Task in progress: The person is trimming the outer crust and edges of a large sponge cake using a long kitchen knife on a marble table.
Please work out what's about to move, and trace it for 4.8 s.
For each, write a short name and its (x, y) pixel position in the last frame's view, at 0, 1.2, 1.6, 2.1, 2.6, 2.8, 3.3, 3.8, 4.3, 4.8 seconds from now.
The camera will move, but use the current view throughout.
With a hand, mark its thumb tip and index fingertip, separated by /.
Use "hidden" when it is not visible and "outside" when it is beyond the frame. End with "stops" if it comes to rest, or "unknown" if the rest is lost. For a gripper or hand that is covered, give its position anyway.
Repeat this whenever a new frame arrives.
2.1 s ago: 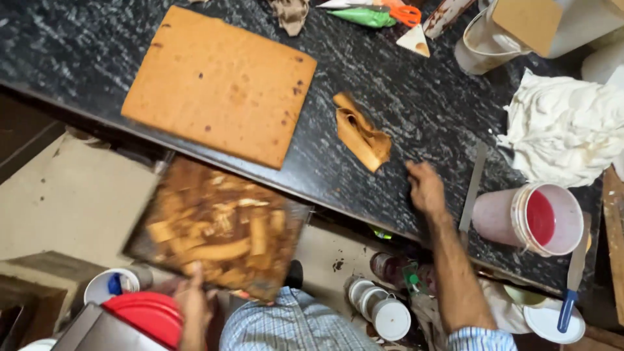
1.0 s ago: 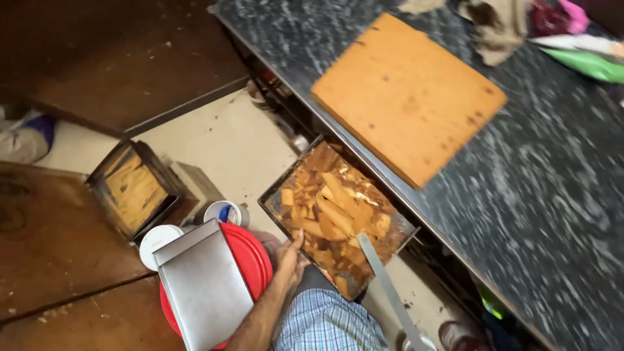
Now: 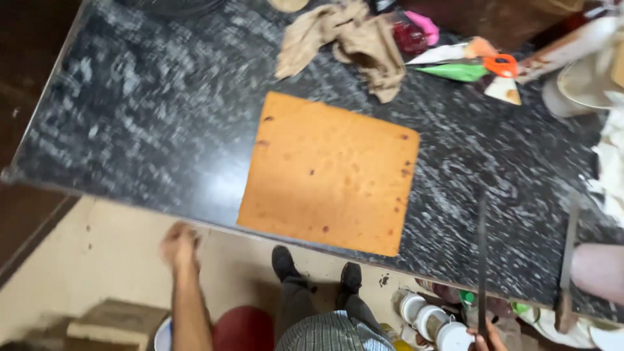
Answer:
long red-handled knife: (483, 278) (495, 275) (487, 263) (466, 231) (461, 229) (450, 233) (446, 238) (445, 238) (443, 232) (440, 243)
large rectangular sponge cake: (331, 174) (439, 198) (441, 195) (424, 208) stops
left hand: (187, 228)/(184, 222) (386, 201)/(361, 153) (395, 208)/(374, 165) (433, 222)/(432, 181) (443, 224)/(447, 190) (441, 225)/(445, 192) (438, 225)/(442, 194) (438, 225)/(440, 193) (444, 226)/(448, 195) (442, 225)/(448, 195)
right hand: (480, 332)/(485, 314) (487, 309)/(495, 289) (478, 301)/(487, 277) (455, 311)/(445, 302) (451, 285)/(440, 291) (444, 281)/(433, 288) (442, 283)/(432, 289) (440, 283)/(431, 289) (438, 281)/(429, 287) (437, 299)/(429, 301)

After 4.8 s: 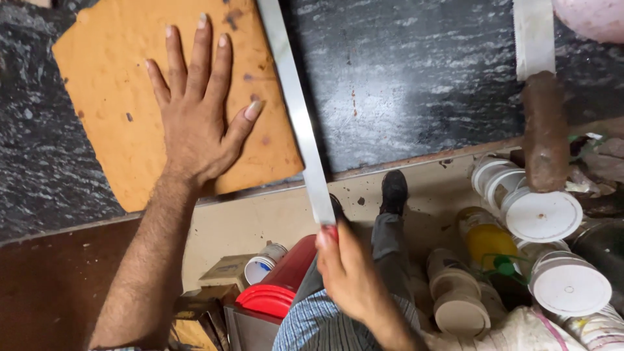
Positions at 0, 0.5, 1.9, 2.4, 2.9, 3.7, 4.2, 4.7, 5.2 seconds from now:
long red-handled knife: (302, 132) (293, 110) (277, 199) (271, 192) (255, 188) (243, 190) (235, 203) (226, 197) (213, 186)
left hand: (262, 103)/(226, 40) (263, 100)/(227, 38) (258, 98)/(231, 60) (219, 90)/(188, 62) unknown
right hand: (321, 235)/(320, 239) (305, 199)/(305, 214) (283, 249)/(277, 247) (273, 223)/(275, 235) (252, 212)/(256, 225) (240, 215)/(246, 225) (239, 243)/(242, 253) (227, 235)/(232, 245) (213, 210)/(219, 222)

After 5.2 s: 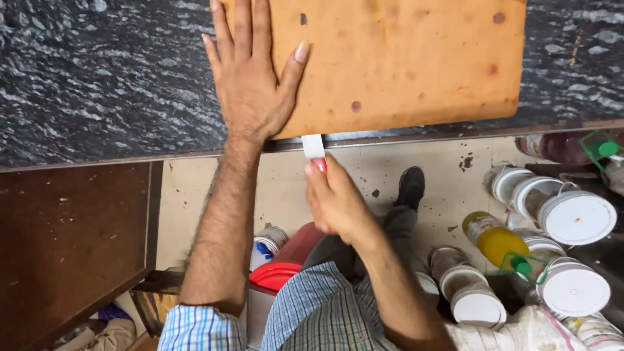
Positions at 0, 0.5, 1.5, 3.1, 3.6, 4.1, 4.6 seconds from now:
long red-handled knife: (313, 146) (304, 151) (276, 163) (563, 153) outside outside outside
left hand: (306, 47)/outside (262, 54)/(213, 7) (236, 65)/(209, 35) (255, 13)/outside outside outside outside
right hand: (310, 171)/(313, 185) (300, 180)/(303, 193) (275, 197)/(279, 206) (563, 310)/(552, 296) outside outside outside

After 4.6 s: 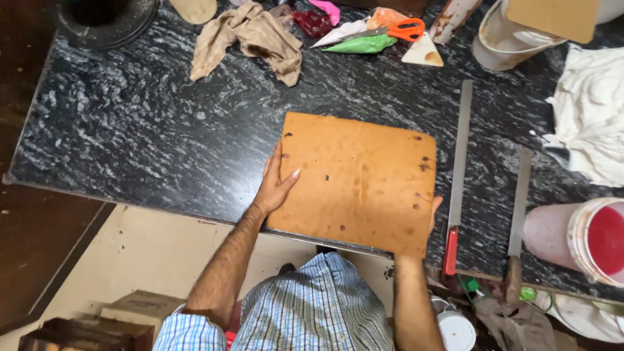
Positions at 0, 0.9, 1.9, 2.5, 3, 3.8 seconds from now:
large rectangular sponge cake: (351, 185) (351, 185) (354, 191) (359, 184) (361, 174) (361, 174)
brown cake crust sheet: (353, 183) (403, 198) hidden hidden hidden hidden
left hand: (299, 174)/(277, 142) (230, 178)/(222, 158) (309, 171)/(292, 145) (304, 172)/(288, 144) (360, 150)/(355, 119) (374, 157)/(376, 133)
right hand: (432, 195)/(398, 180) (383, 193)/(389, 186) (415, 215)/(432, 205) (419, 196)/(439, 177) (387, 162)/(414, 138) (385, 146)/(395, 126)

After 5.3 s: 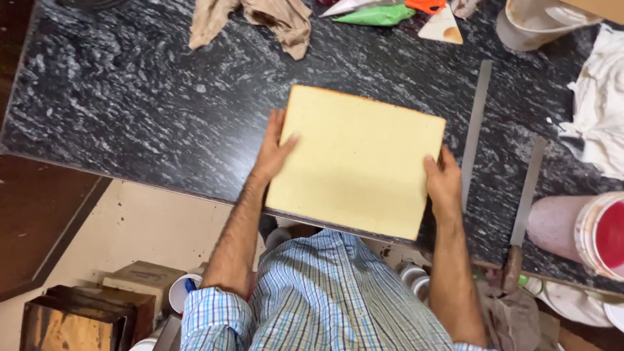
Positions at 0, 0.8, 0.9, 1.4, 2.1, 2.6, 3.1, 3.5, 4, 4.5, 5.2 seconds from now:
long red-handled knife: (472, 146) (472, 146) (472, 146) (472, 146) (472, 146) (485, 167) (450, 200) (431, 203) (431, 205) (428, 205) (420, 202)
large rectangular sponge cake: (355, 162) (366, 165) (366, 165) (366, 165) (396, 157) (386, 163) (378, 168) stops
pale yellow sponge layer: (355, 162) (372, 174) (370, 174) (165, 136) (188, 128) stops
left hand: (300, 138)/(279, 112) (316, 156)/(322, 144) (308, 154)/(315, 143) (94, 116)/(89, 103) (361, 179)/(334, 134) (408, 229)/(422, 189) (415, 185)/(413, 149) (413, 181)/(412, 152) stops
right hand: (425, 156)/(433, 140) (423, 185)/(421, 174) (422, 186)/(421, 174) (243, 128)/(252, 115) (468, 196)/(476, 184) (457, 238)/(478, 220) (426, 265)/(417, 264) (416, 250)/(407, 255) (416, 246)/(409, 251) (414, 246)/(407, 249) (406, 250)/(402, 244)

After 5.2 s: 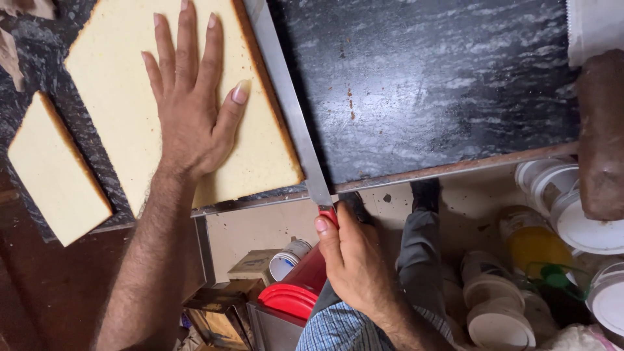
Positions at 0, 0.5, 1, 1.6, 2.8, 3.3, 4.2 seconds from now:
long red-handled knife: (294, 117) (292, 120) (292, 135) (293, 194) (257, 197) (258, 209) (236, 207)
left hand: (248, 84)/(218, 22) (251, 85)/(217, 21) (251, 82)/(222, 18) (249, 80)/(218, 18) (252, 81)/(225, 23) (221, 73)/(186, 21) (229, 67)/(188, 15)
right hand: (322, 224)/(331, 206) (317, 223)/(324, 217) (317, 245)/(321, 249) (298, 230)/(307, 237) (269, 222)/(277, 235) (277, 250)/(277, 256) (255, 242)/(261, 248)

